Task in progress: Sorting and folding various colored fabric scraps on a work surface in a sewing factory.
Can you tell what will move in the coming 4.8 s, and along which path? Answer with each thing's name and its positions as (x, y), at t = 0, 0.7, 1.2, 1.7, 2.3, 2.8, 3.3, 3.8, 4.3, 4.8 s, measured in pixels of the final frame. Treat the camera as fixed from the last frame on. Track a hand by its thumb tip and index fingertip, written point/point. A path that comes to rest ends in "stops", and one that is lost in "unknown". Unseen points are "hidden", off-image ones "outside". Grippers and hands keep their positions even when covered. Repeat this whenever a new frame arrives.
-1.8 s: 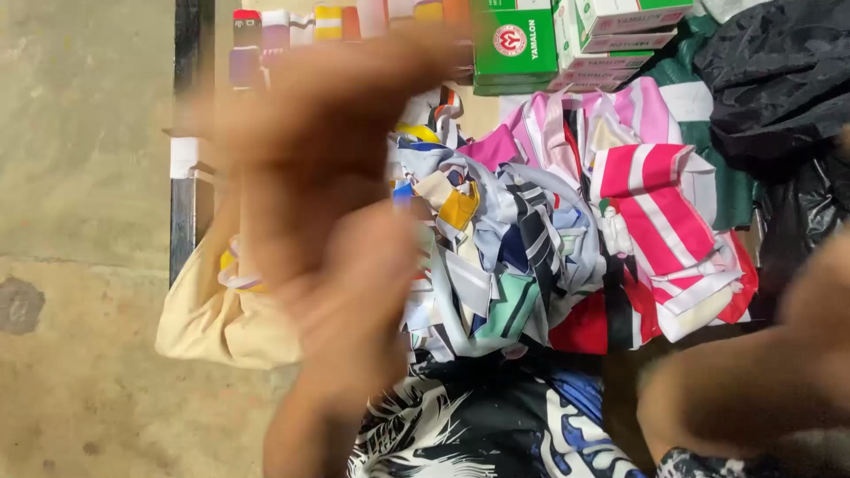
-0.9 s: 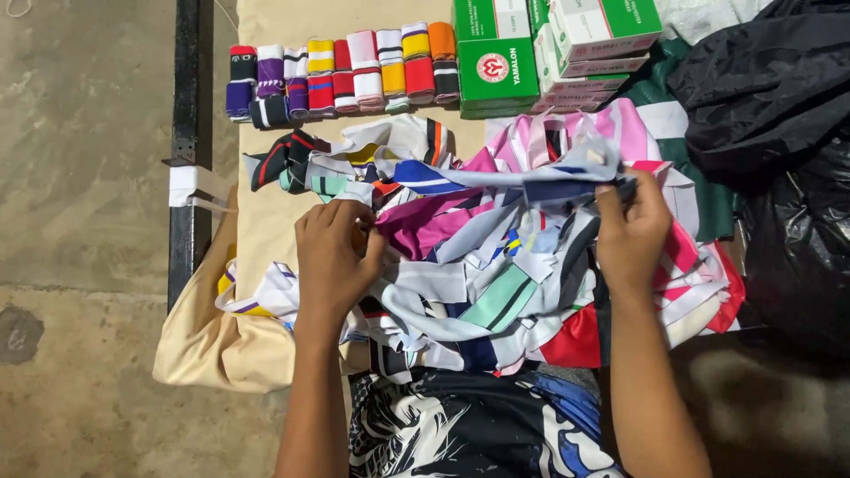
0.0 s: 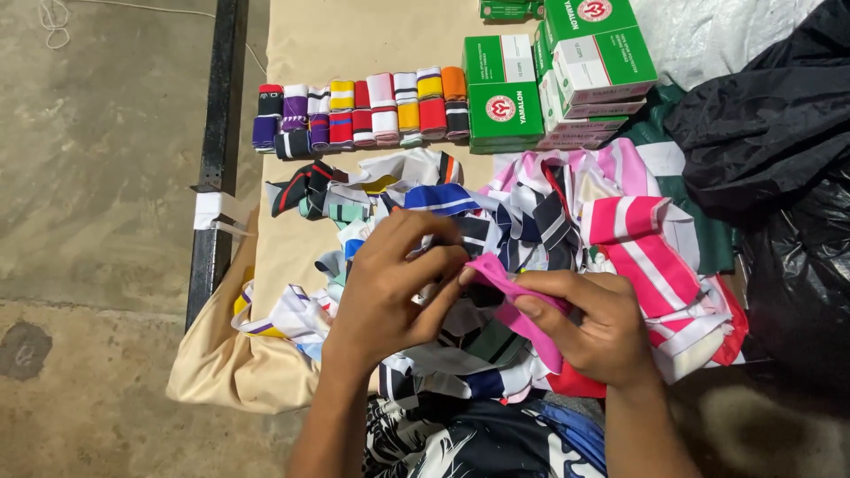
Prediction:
pink and black fabric strip: (505, 289) (513, 294) (478, 273) (462, 253) (444, 269) (447, 240) (443, 228) (436, 243) (419, 249) (412, 239)
small white thread snips: (598, 260) hidden hidden hidden hidden hidden (603, 270) (623, 269) (540, 285) (549, 286)
left hand: (469, 266)/(461, 270) (451, 296)/(412, 284) (349, 269)/(328, 256) (483, 310)/(479, 314) (436, 304)/(436, 287) (448, 248)/(435, 280) (440, 255)/(442, 262) (413, 243)/(412, 243) (388, 248)/(398, 285) (451, 276)/(436, 287)
right hand: (520, 297)/(509, 284) (619, 266)/(647, 257) (576, 259)/(593, 250) (514, 283)/(521, 276) (511, 278)/(505, 270) (607, 251)/(597, 234) (597, 282)/(607, 253) (615, 280)/(615, 255) (527, 301)/(530, 287) (552, 301)/(555, 273)

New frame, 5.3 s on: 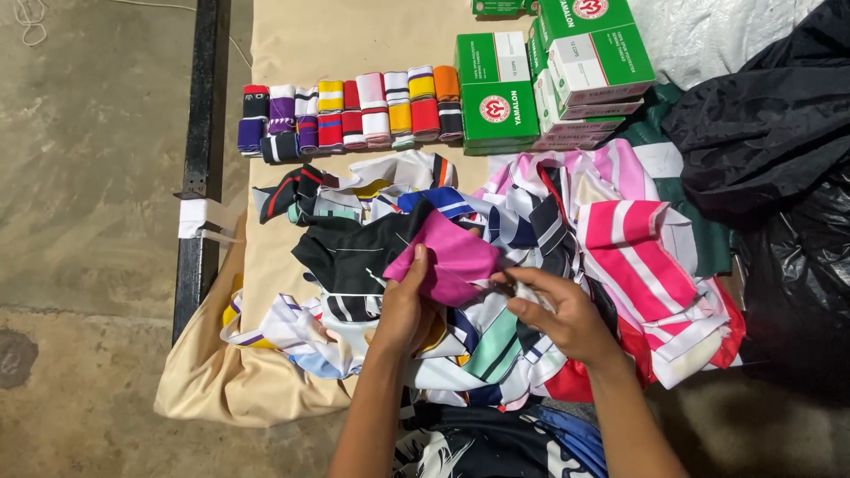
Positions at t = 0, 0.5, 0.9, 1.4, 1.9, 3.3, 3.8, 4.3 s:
small white thread snips: (526, 292) (499, 298) (527, 271) (529, 266) (528, 257) (535, 276) (514, 285) (528, 271)
left hand: (424, 251)/(436, 248) (455, 265)/(448, 242) (448, 261)/(455, 240) (465, 268)/(455, 306) (456, 269)/(403, 229) (490, 285)/(490, 263) (488, 276)/(482, 242) (481, 278)/(489, 254)
right hand: (508, 302)/(495, 272) (488, 304)/(469, 288) (491, 286)/(501, 269) (495, 266)/(500, 254) (497, 248)/(501, 246) (521, 284)/(504, 261) (499, 290)/(478, 272) (519, 276)/(501, 260)

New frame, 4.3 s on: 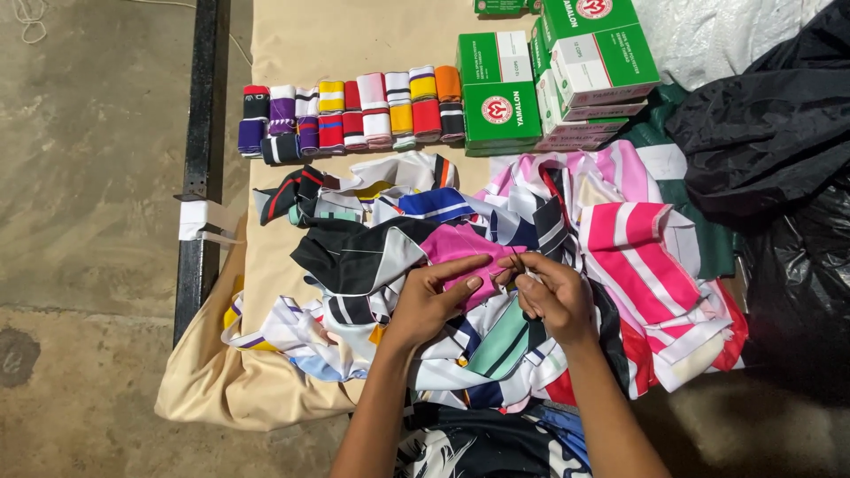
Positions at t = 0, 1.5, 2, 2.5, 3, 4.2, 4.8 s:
small white thread snips: (529, 274) (504, 278) stops
left hand: (482, 281)/(490, 257) (479, 263)/(474, 239) stops
right hand: (520, 279)/(501, 262) (498, 282)/(483, 271) (496, 278)/(480, 269) (494, 275)/(476, 273) stops

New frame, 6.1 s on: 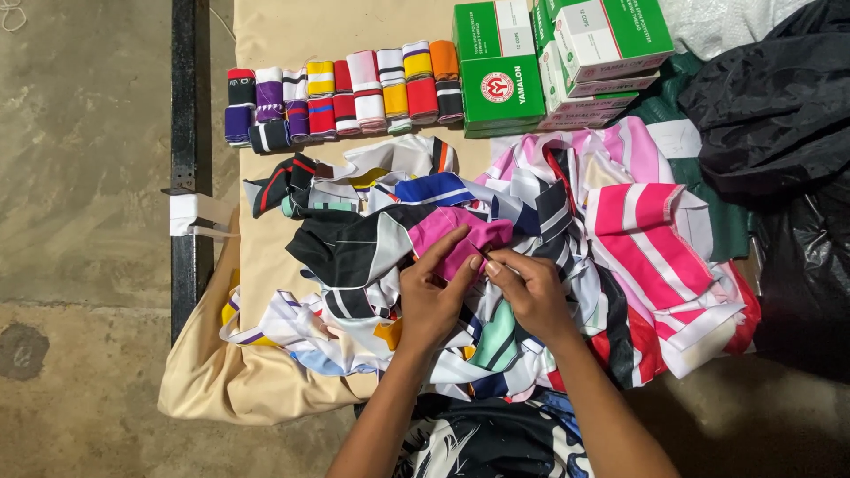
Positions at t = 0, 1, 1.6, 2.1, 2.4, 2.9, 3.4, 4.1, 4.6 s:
pink and black fabric strip: (418, 235) (416, 235) (413, 241) (447, 244) (447, 254) (473, 308) (461, 267) (475, 254) (477, 255)
small white thread snips: (502, 264) (503, 273) (540, 275) (543, 274) (551, 270) (560, 326) (561, 261) (545, 235) (547, 225)
left hand: (482, 260)/(469, 225) (477, 260)/(471, 234) (458, 265)/(465, 232) (507, 332)/(506, 271) (507, 330)/(493, 270) (476, 313)/(487, 293) (465, 268)/(442, 262) (475, 257)/(482, 241) (475, 258)/(484, 247)
right hand: (489, 263)/(477, 270) (490, 271)/(482, 280) (523, 272)/(508, 269) (511, 274)/(515, 273) (516, 267)/(511, 262) (516, 348)/(503, 336) (523, 264)/(512, 255) (513, 242)/(507, 236) (517, 240)/(512, 225)

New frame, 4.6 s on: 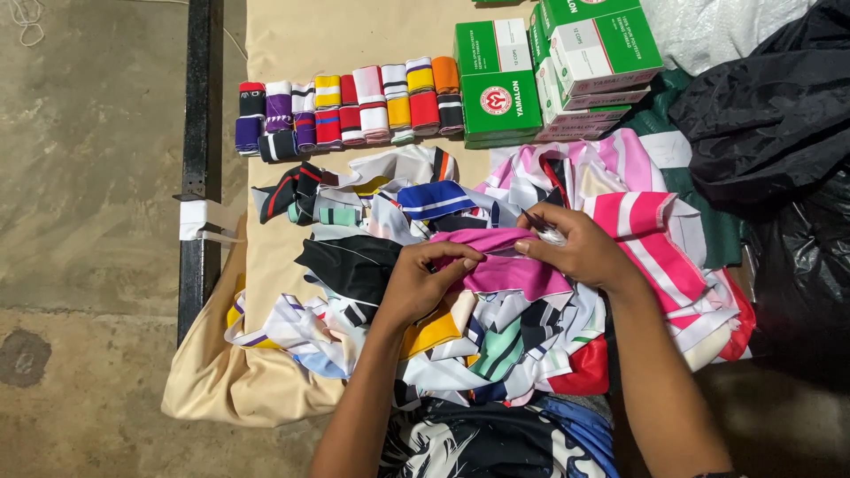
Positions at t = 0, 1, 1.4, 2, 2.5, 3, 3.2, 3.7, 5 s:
small white thread snips: (546, 231) (524, 248) (521, 255) (522, 257) (522, 260) (520, 255) (521, 254) (515, 261) (517, 251)
left hand: (476, 262)/(485, 251) (479, 262)/(480, 246) (478, 260)/(484, 246) (479, 255)/(482, 239) (481, 258)/(485, 244) (479, 257)/(483, 238) (480, 259)/(484, 239) (478, 261)/(483, 241) (476, 258)/(478, 236)
right hand: (517, 245)/(512, 231) (515, 247)/(489, 243) (510, 264)/(495, 247) (511, 271)/(495, 253) (515, 272)/(494, 260) (511, 266)/(493, 255) (512, 266)/(492, 252) (503, 272)/(482, 257) (508, 258)/(487, 250)

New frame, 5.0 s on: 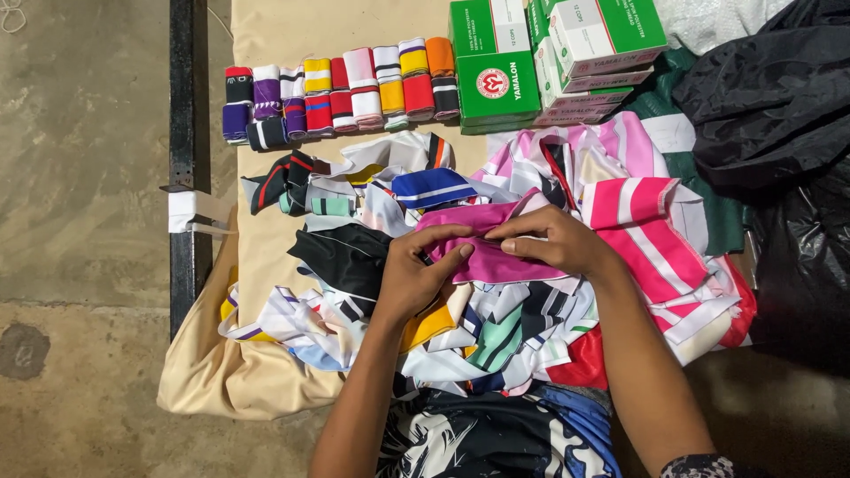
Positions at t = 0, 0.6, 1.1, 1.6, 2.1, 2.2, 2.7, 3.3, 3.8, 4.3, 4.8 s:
left hand: (473, 247)/(474, 224) (477, 249)/(481, 228) (477, 250)/(482, 228) (479, 251)/(482, 230) (479, 251)/(484, 230) (479, 250)/(484, 229) (480, 252)/(485, 230) (472, 243)/(478, 231) (454, 244)/(478, 238) (476, 250)/(478, 238) (477, 249)/(478, 236)

